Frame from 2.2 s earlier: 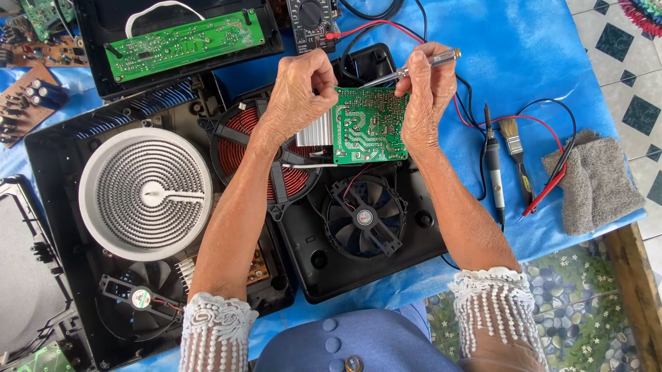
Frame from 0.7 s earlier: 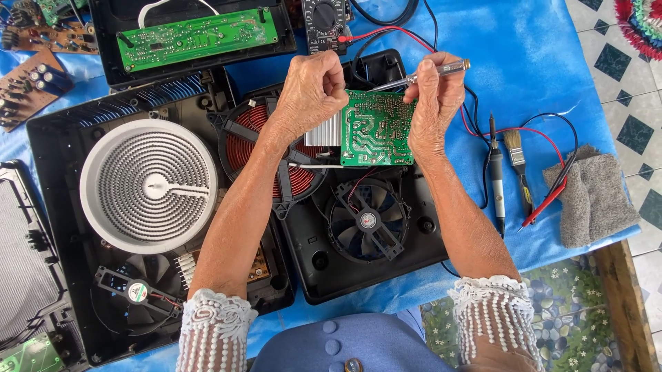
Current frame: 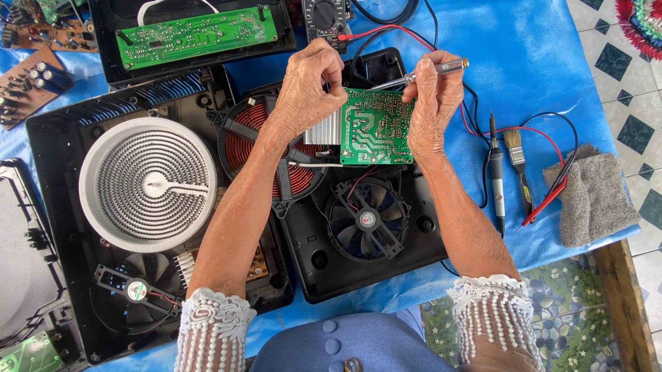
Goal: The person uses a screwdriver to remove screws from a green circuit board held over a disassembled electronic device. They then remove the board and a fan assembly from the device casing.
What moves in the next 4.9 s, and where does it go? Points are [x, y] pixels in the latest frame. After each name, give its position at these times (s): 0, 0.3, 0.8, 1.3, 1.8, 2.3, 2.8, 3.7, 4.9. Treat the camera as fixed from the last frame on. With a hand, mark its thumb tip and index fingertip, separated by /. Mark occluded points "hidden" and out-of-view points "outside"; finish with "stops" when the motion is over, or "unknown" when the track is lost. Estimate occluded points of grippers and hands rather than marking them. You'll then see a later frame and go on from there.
silver tester screwdriver: [417, 76] [417, 76] [416, 77] [412, 81] [415, 75] [417, 73] [413, 77] [403, 85] [424, 72]
left hand: [331, 89]/[333, 87] [330, 90]/[332, 87] [331, 87]/[331, 86] [334, 90]/[334, 87] [343, 87]/[339, 85] [346, 84]/[340, 83] [348, 93]/[349, 85] [340, 100]/[345, 91] [356, 91]/[354, 82]
right hand: [428, 62]/[422, 66] [428, 62]/[421, 68] [427, 63]/[421, 67] [419, 64]/[420, 72] [433, 71]/[427, 84] [443, 73]/[435, 83] [428, 70]/[422, 80] [412, 74]/[415, 80] [442, 73]/[435, 84]

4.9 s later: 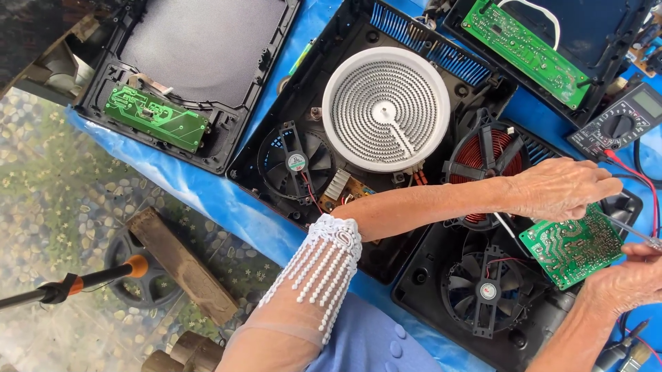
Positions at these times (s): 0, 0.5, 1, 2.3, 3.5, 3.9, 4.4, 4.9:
silver tester screwdriver: [648, 239] [649, 239] [654, 239] outside outside outside stops
left hand: [583, 197]/[603, 193] [576, 193]/[597, 192] [576, 191]/[597, 192] [567, 189]/[594, 189] [564, 182]/[576, 186] [579, 188]/[596, 186] [564, 189]/[583, 192] [565, 186]/[586, 190]
right hand: outside/[645, 256] outside/[650, 248] outside outside outside outside stops

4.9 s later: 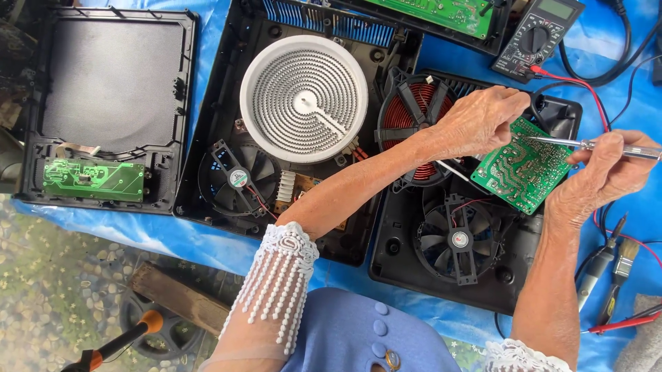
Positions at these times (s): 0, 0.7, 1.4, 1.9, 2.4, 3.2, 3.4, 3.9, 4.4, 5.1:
silver tester screwdriver: [592, 146] [598, 145] [624, 148] [622, 148] [619, 148] [616, 146] stops
right hand: [611, 136]/[600, 144] [619, 137]/[610, 143] [652, 145]/[635, 142] [647, 143]/[636, 140] [644, 143]/[635, 141] [637, 143]/[632, 140] [638, 142]/[632, 139] [638, 142]/[628, 138] [637, 141]/[625, 138] [636, 140]/[623, 140]

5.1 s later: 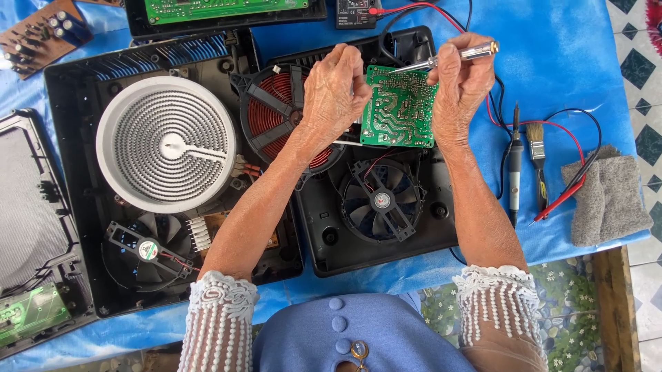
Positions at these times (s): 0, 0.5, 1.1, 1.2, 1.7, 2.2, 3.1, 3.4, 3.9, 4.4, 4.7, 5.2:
left hand: [348, 86]/[352, 77] [347, 83]/[349, 79] [345, 79]/[351, 73] [343, 81]/[349, 73] [347, 78]/[353, 68] [349, 78]/[356, 66] [348, 80]/[355, 71] [353, 85]/[359, 78] [353, 85]/[361, 78] [360, 92]/[365, 76] [355, 93]/[364, 89] [352, 96]/[362, 92]
right hand: [452, 48]/[448, 50] [448, 48]/[445, 52] [439, 49]/[444, 51] [440, 50]/[444, 49] [440, 53]/[443, 52] [438, 52]/[442, 53] [439, 52]/[443, 56] [445, 48]/[449, 55] [451, 46]/[456, 54] [461, 44]/[458, 47] [457, 45]/[452, 51] [445, 53]/[445, 58]

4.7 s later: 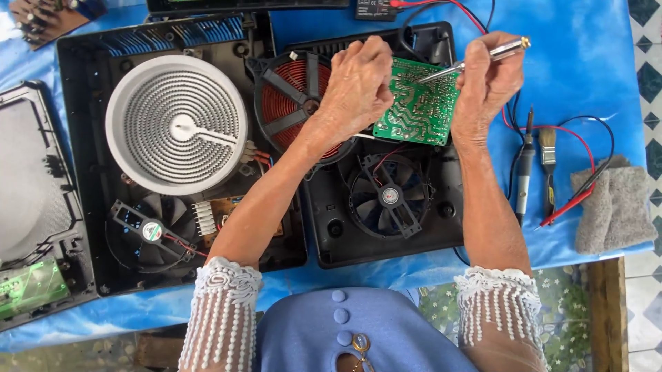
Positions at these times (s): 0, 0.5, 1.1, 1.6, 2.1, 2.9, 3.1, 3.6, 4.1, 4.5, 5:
left hand: [371, 87]/[381, 83] [367, 89]/[378, 86] [368, 92]/[379, 89] [376, 85]/[381, 85] [364, 96]/[372, 95] [361, 101]/[369, 102] stops
right hand: [481, 44]/[475, 49] [468, 51]/[467, 56] [470, 51]/[468, 57] [472, 50]/[467, 58] [467, 52]/[463, 57] [463, 51]/[461, 55] [464, 52]/[462, 55] [463, 52]/[456, 58] stops

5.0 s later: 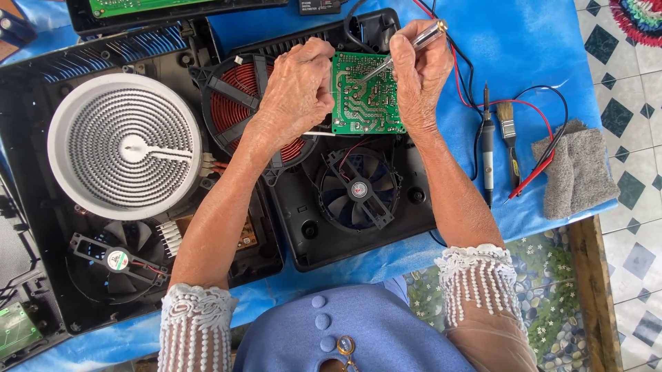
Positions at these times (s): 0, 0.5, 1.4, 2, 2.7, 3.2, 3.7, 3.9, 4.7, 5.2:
silver tester screwdriver: [402, 55] [402, 54] [395, 54] [390, 57] [386, 61] [381, 60] stops
left hand: [313, 92]/[316, 94] [312, 89]/[318, 90] [311, 87]/[323, 82] [327, 88]/[332, 82] [329, 90]/[333, 82] [324, 104]/[320, 91] [321, 131]/[318, 118] [317, 138]/[314, 122] [315, 135]/[311, 124] [316, 131]/[310, 127]
right hand: [398, 38]/[397, 45] [398, 37]/[397, 47] [389, 37]/[391, 45] [380, 39]/[392, 48] [377, 42]/[388, 51] [371, 44]/[383, 49] stops

